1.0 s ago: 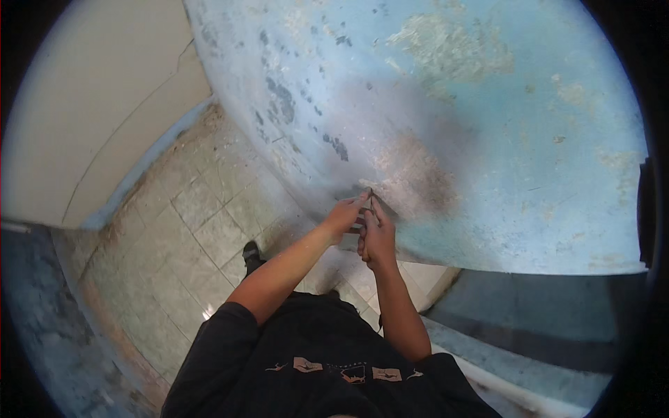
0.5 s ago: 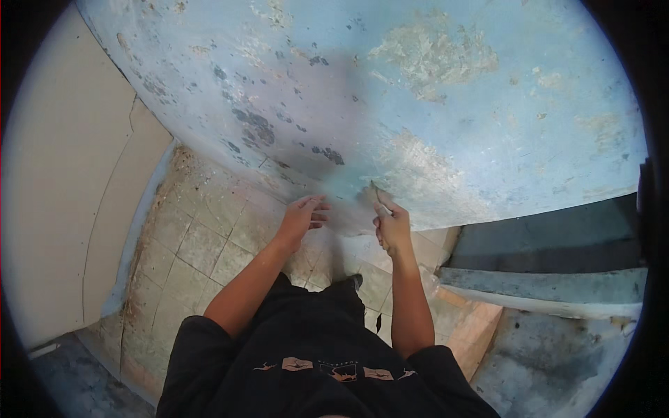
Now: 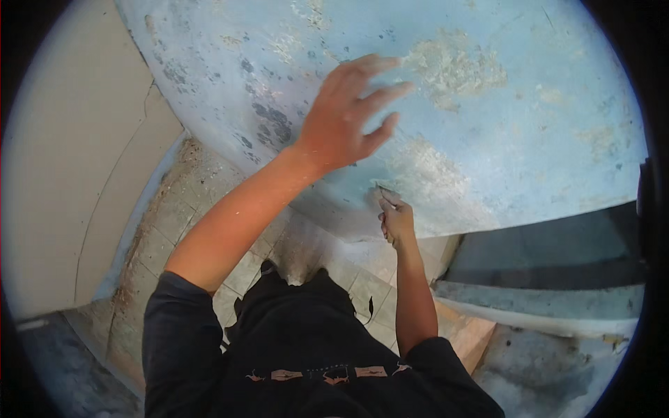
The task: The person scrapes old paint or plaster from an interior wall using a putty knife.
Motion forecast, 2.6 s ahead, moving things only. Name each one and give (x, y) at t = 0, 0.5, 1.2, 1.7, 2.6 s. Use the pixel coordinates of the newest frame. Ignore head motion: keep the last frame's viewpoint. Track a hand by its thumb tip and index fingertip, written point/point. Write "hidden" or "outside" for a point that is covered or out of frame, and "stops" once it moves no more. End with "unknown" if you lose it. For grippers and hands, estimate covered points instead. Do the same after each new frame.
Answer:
left hand: (392, 109)/(409, 85) (408, 131)/(446, 128) stops

